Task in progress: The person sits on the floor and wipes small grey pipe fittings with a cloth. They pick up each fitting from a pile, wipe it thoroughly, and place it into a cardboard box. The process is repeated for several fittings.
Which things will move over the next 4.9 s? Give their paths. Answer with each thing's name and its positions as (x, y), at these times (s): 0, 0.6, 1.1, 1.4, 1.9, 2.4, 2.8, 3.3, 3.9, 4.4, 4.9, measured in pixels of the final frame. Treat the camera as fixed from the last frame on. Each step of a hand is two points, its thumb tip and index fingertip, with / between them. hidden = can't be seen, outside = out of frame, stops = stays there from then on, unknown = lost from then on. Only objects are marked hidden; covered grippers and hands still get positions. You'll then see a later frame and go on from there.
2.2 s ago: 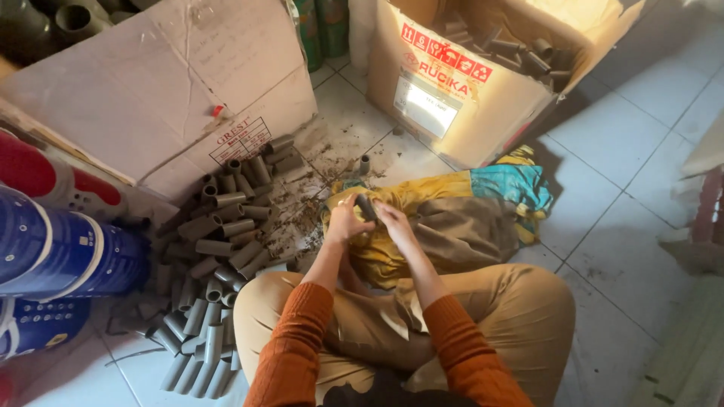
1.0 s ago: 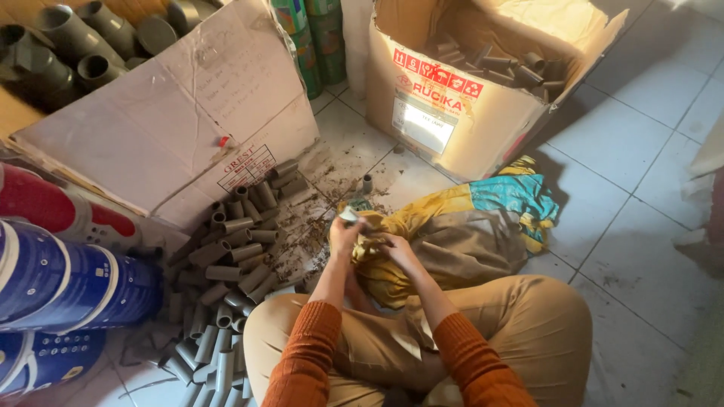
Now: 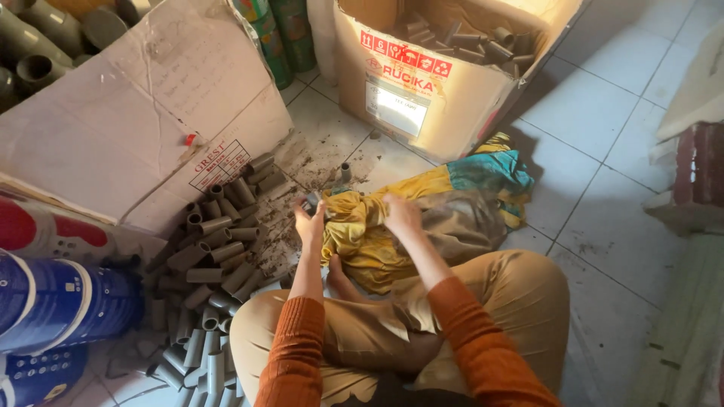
small grey pipe fitting: (310, 205) (365, 209) (380, 233) (371, 223) (360, 218) (363, 229) (373, 213) (351, 216) (367, 210) (354, 214) (359, 212)
beige rag: (455, 224) (423, 210) (438, 221) (436, 217) (425, 221) (422, 223) (425, 225) (417, 225) stops
left hand: (324, 199)/(303, 197) (369, 215)/(365, 199) (394, 250)/(388, 207) (382, 238)/(376, 218) (372, 224)/(363, 210) (380, 249)/(374, 231) (370, 220)/(366, 199) (367, 213)/(352, 212) (375, 220)/(366, 205) (365, 214)/(352, 204) (364, 211)/(353, 204)
right hand: (387, 217)/(380, 204) (438, 185)/(436, 174) (390, 237)/(396, 215) (385, 255)/(393, 229) (376, 239)/(388, 246) (388, 256)/(394, 253) (386, 235)/(383, 228) (385, 250)/(382, 248) (388, 225)/(393, 240) (387, 254)/(384, 245) (381, 245)/(385, 239)

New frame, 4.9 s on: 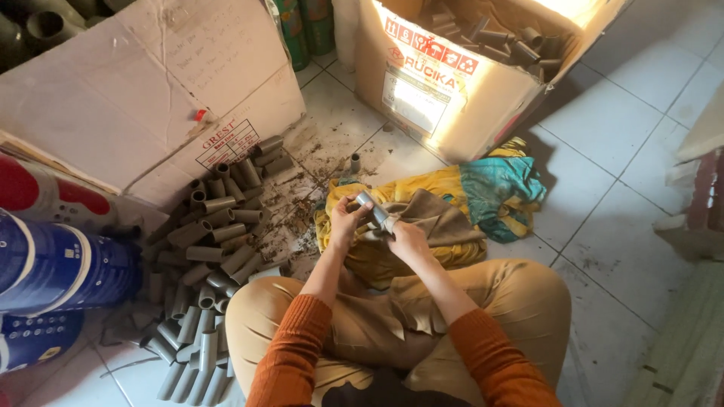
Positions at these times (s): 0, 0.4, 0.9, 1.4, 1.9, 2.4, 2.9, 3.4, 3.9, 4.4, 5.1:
small grey pipe fitting: (368, 202) (367, 204) (383, 214) (386, 211) (380, 198) (377, 202) (387, 211) (397, 218) (407, 215) (396, 217) (382, 206)
beige rag: (428, 217) (421, 210) (433, 224) (413, 222) (411, 210) (417, 222) (410, 223) (414, 232) (429, 232) (414, 228) (425, 228)
left hand: (374, 202)/(362, 194) (351, 195)/(345, 200) (394, 223)/(387, 208) (387, 224)/(381, 206) (375, 209)/(363, 181) (379, 210)/(369, 187) (386, 203)/(389, 213) (401, 222)/(392, 221) (401, 223)/(400, 223) (407, 227)/(397, 228) (380, 205)/(375, 208)
right hand: (387, 238)/(391, 233) (391, 207)/(407, 196) (406, 200)/(404, 205) (420, 189)/(424, 193) (411, 206)/(415, 199) (418, 209)/(415, 195) (387, 226)/(390, 219) (415, 201)/(408, 203) (439, 197)/(439, 200) (417, 196)/(411, 200) (391, 215)/(395, 196)

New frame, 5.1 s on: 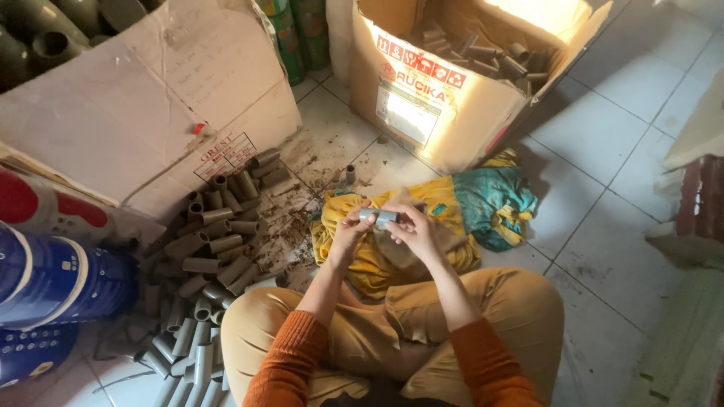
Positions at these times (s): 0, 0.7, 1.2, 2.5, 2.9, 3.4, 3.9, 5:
small grey pipe fitting: hidden hidden hidden (336, 207) (359, 218) (366, 218) (368, 216) (347, 234)
yellow and teal cloth: (432, 199) (432, 199) (432, 199) (406, 207) (421, 206) (420, 204) (417, 205) (413, 211)
beige rag: (421, 239) (410, 233) (421, 231) (439, 226) stops
left hand: (376, 216)/(372, 219) (343, 203)/(338, 204) (280, 181)/(279, 178) (336, 211)/(328, 214) (356, 227)/(343, 219) (360, 216)/(352, 204) (376, 224)/(364, 208) (355, 227)/(346, 216)
right hand: (387, 226)/(391, 207) (425, 161)/(426, 159) (447, 208)/(446, 201) (350, 212)/(356, 202) (389, 198)/(394, 197) (408, 206)/(391, 205) (384, 212)/(384, 206) (355, 262)/(350, 254)

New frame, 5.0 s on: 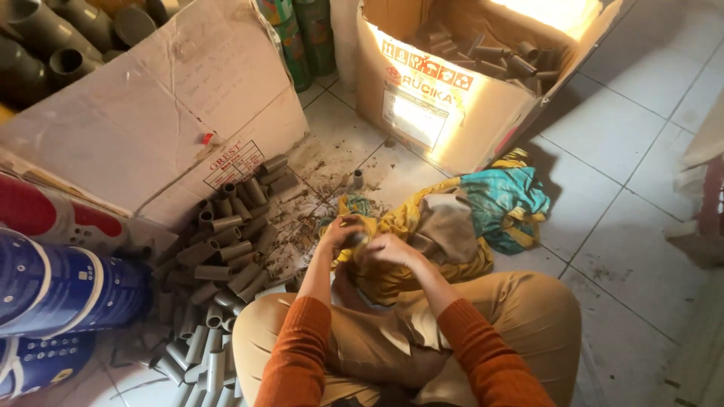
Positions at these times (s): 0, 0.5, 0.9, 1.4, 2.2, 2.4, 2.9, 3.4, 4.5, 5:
small grey pipe fitting: (354, 235) (354, 219) (345, 218) (333, 213) (315, 206) (339, 207) (361, 217) (380, 219) (389, 229) (405, 236)
beige rag: (445, 228) (445, 228) (445, 228) (445, 228) (445, 228) (432, 225) (444, 218) (411, 232) (415, 233) (428, 235)
left hand: (361, 229)/(353, 218) (359, 216)/(346, 213) (354, 214)/(339, 213) (351, 226)/(364, 216) (327, 208)/(312, 204) (353, 210)/(338, 203) (358, 211)/(353, 208) (392, 237)/(376, 197) (404, 254)/(392, 213) (407, 261)/(404, 216)
right hand: (362, 262)/(357, 255) (369, 258)/(371, 252) (363, 256)/(364, 249) (372, 255)/(366, 247) (374, 234)/(375, 233) (420, 212)/(426, 208) (465, 193)/(462, 189) (404, 246)/(408, 240) (393, 224)/(393, 236) (409, 210)/(407, 212)

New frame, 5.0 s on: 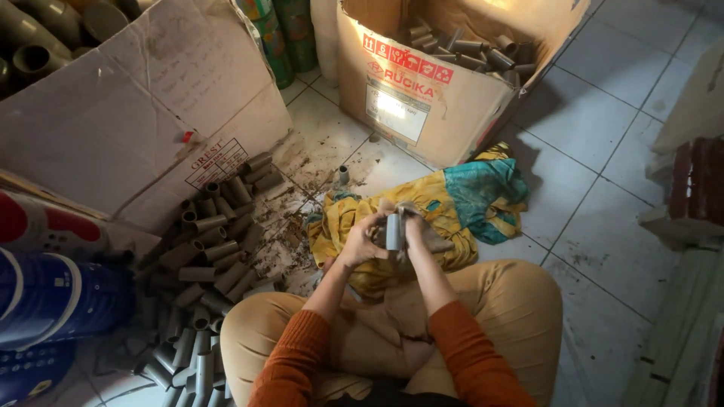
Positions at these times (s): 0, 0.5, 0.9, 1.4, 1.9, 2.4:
small grey pipe fitting: (394, 232) (375, 228) (378, 218) (390, 223) (377, 215) (385, 230)
beige rag: (416, 231) (401, 224) (395, 240) (401, 228) (395, 222) (406, 230)
left hand: (396, 257)/(391, 212) (389, 248)/(379, 210) (388, 239)/(372, 204) (394, 251)/(385, 209) (387, 239)/(371, 199) (385, 234)/(373, 212)
right hand: (397, 206)/(394, 208) (392, 212)/(397, 209) (386, 188)/(379, 201) (397, 195)/(387, 202) (383, 219)/(385, 207) (394, 204)/(389, 207)

